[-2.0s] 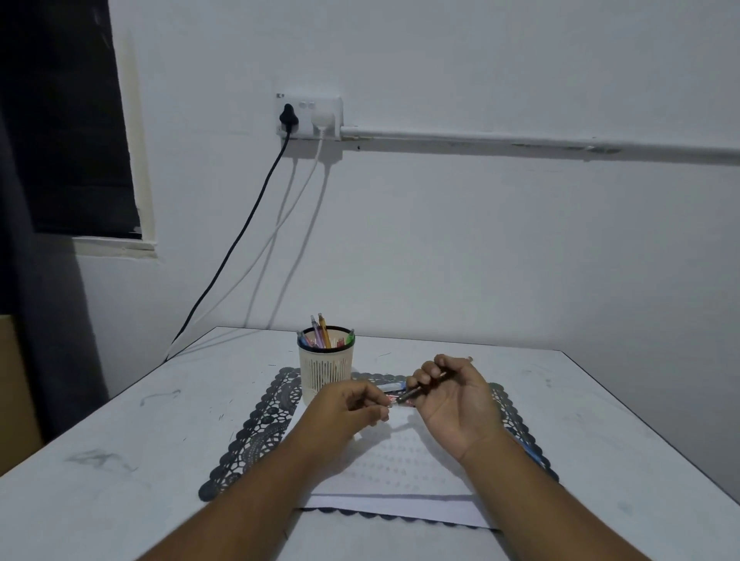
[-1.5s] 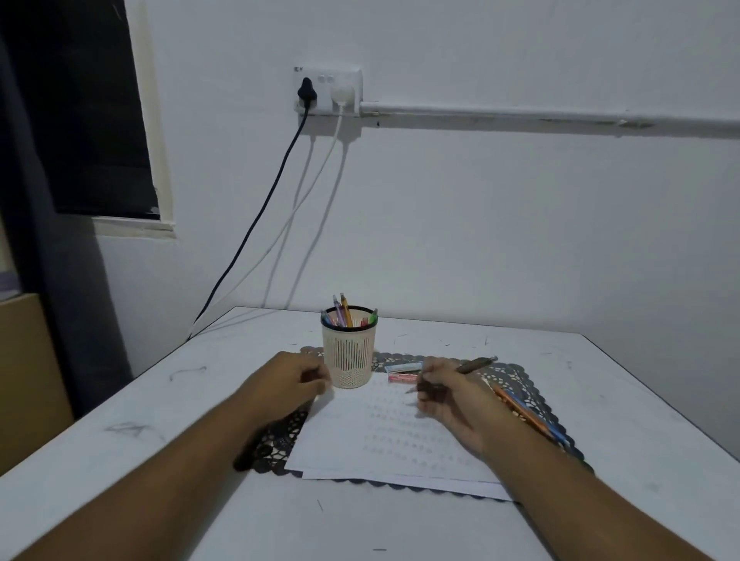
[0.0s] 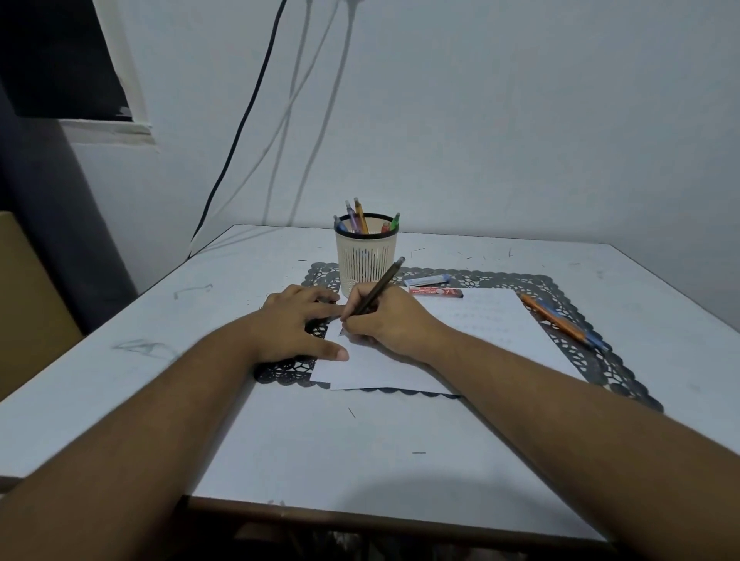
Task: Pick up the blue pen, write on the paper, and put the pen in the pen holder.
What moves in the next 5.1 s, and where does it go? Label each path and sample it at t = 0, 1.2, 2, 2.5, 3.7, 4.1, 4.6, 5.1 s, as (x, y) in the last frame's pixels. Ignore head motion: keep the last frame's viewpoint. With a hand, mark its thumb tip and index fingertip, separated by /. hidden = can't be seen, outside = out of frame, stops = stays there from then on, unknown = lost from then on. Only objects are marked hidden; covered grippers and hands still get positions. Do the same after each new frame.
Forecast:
dark mechanical pen: (377, 289) (444, 255) (443, 266) (430, 267) (385, 292) (383, 294) (397, 290) (394, 292)
right hand: (349, 327)/(349, 321) (406, 264)/(408, 243) (477, 229)/(460, 269) (423, 236)/(414, 258) (355, 327)/(356, 320) (353, 329)/(356, 323) (367, 324)/(372, 320) (364, 330)/(369, 325)

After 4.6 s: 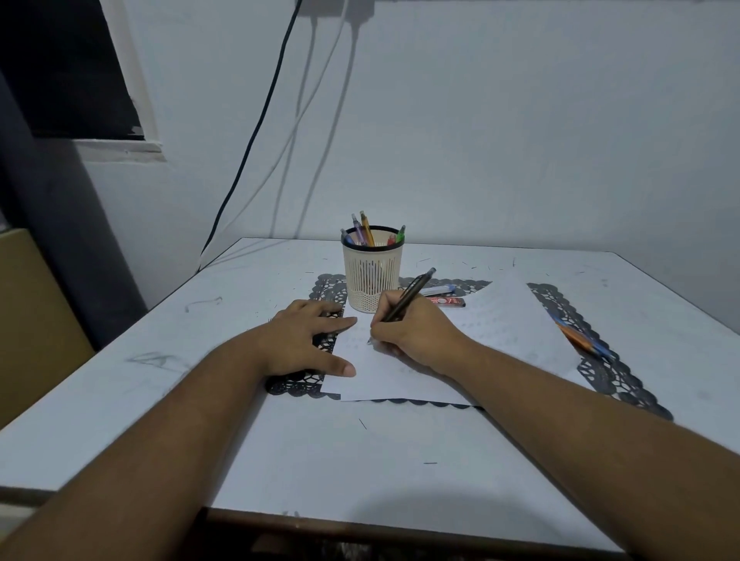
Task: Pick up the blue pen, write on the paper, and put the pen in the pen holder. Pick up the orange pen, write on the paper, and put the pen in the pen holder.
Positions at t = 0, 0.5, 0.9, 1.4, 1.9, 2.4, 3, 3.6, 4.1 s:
dark mechanical pen: (404, 301) (400, 303) (401, 301) (479, 271) (484, 276) (461, 187) (389, 233) (398, 234) (398, 234)
left hand: (351, 371)/(355, 318) (351, 371)/(355, 318) (350, 370)/(356, 319) (352, 368)/(354, 320) (427, 267)/(336, 229) (395, 293)/(366, 244) (396, 285)/(355, 235) (432, 273)/(424, 275) (450, 333)/(425, 337)
right hand: (374, 335)/(379, 331) (372, 340)/(377, 336) (373, 338)/(378, 334) (446, 280)/(443, 281) (480, 268)/(477, 273) (461, 181)/(492, 142) (392, 210)/(389, 221) (456, 306)/(467, 317) (478, 314)/(483, 321)

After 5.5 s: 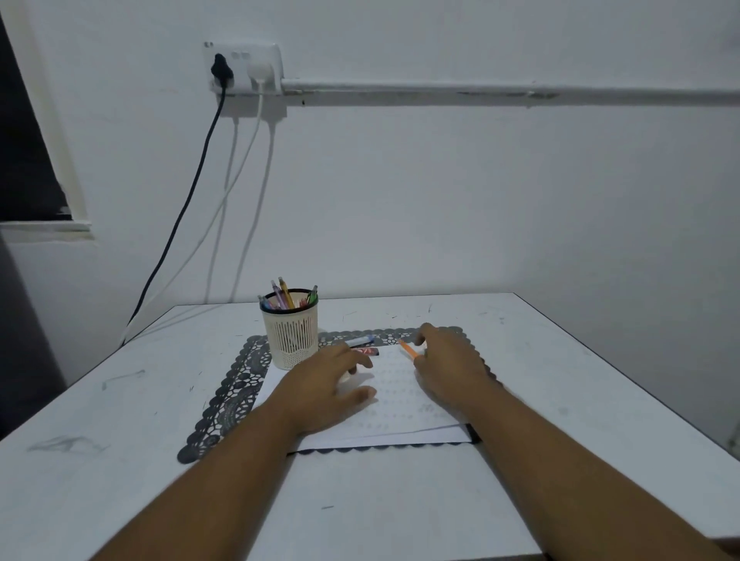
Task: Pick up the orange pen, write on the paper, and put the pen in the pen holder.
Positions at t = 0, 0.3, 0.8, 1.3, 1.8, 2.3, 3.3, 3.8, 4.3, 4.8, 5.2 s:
orange pen: (414, 354) (369, 365) (360, 362) (359, 363) (357, 364) (353, 360) (354, 367) (353, 367) (351, 366) (353, 385) (357, 389)
small grey pen end piece: hidden hidden hidden hidden hidden hidden (377, 362) (377, 363) (383, 358) (380, 370) (378, 380)
left hand: (373, 387)/(373, 364) (366, 380)/(376, 339) (353, 365)/(356, 355) (351, 364)/(355, 357) (352, 363)/(359, 357) (347, 361)/(353, 354) (351, 364)/(358, 359) (351, 365)/(356, 362) (347, 365)/(350, 361) (352, 378)/(358, 375) (354, 383)/(360, 379)
right hand: (426, 353)/(418, 341) (375, 358)/(366, 360) (381, 360)/(381, 360) (377, 358)/(375, 360) (378, 360)/(377, 362) (397, 351)/(391, 349) (380, 360)/(378, 365) (381, 361)/(379, 367) (390, 357)/(389, 365) (388, 368)/(386, 375) (387, 377)/(383, 380)

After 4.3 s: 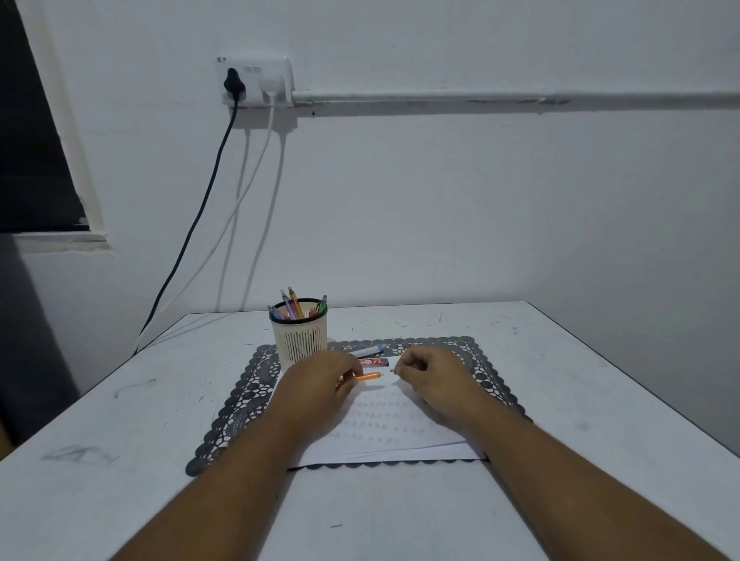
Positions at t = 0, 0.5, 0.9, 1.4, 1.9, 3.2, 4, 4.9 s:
orange pen: (361, 378) (362, 397) (366, 401) (365, 399) (368, 402) stops
clear lead case with blue cap: (367, 350) (367, 350) (367, 350) (367, 350) (367, 350) (367, 350) (370, 345) (370, 324)
small grey pen end piece: (393, 370) (390, 382) (388, 392) stops
left hand: (356, 376)/(360, 373) (361, 390)/(368, 387) (364, 395)/(370, 391) (363, 392)/(368, 389) (367, 395)/(372, 392) (363, 383)/(362, 387) (365, 372)/(369, 364) (353, 367)/(364, 363)
right hand: (400, 369)/(399, 377) (398, 380)/(396, 387) (397, 389)/(393, 393) (407, 376)/(397, 373) (403, 387)/(392, 389) (380, 359)/(378, 358) (391, 348)/(386, 351) (396, 327)/(393, 328)

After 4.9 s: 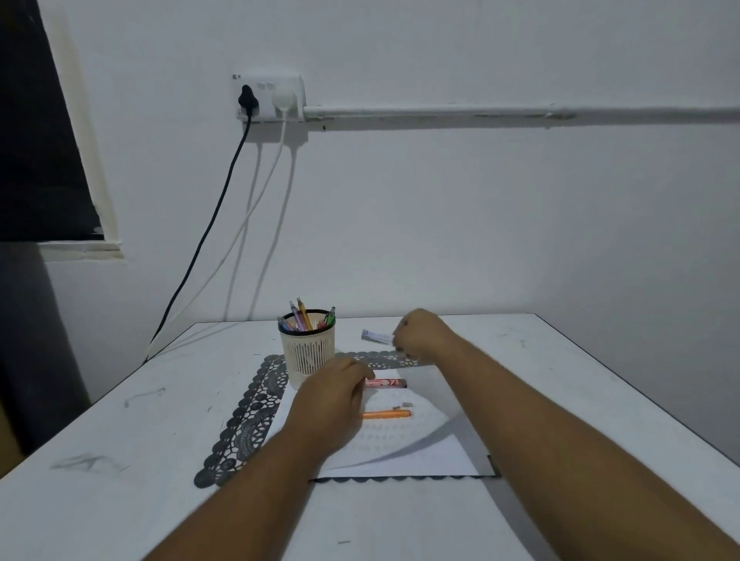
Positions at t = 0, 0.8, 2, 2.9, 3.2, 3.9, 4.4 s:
clear lead case with blue cap: (380, 338) (376, 371) stops
left hand: (362, 380)/(372, 376) (365, 383)/(369, 366) (362, 382)/(364, 364) (372, 374)/(372, 360) (374, 376)/(376, 359) (367, 383)/(368, 365) (366, 384)/(367, 366)
right hand: (404, 340)/(401, 340) (390, 367)/(381, 364) (391, 369)/(389, 375) (388, 379)/(384, 379) (387, 382)/(381, 381) (390, 377)/(387, 383) (392, 377)/(391, 382)

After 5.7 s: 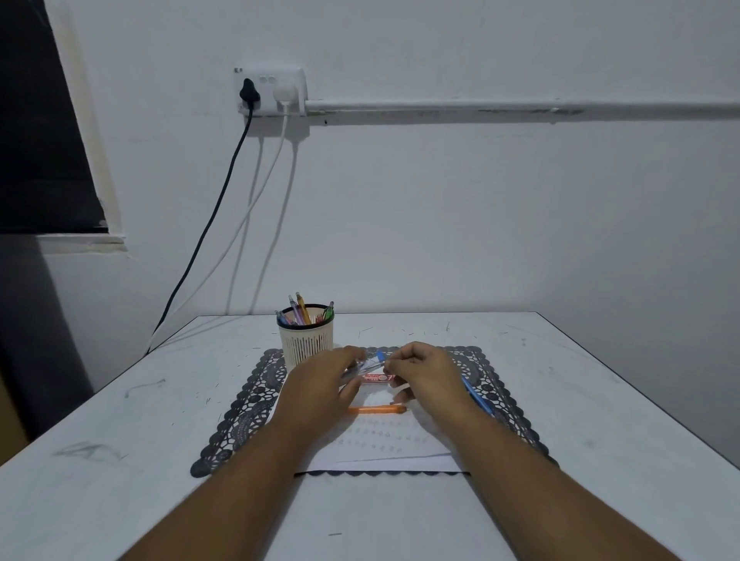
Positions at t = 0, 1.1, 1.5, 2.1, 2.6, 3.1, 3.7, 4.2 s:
right hand: (386, 368)/(388, 366) (386, 366)/(384, 360) (389, 361)/(388, 359) (387, 351)/(389, 350) (387, 355)/(386, 350) (392, 354)/(393, 349) (383, 356)/(381, 353) (403, 343)/(398, 336)

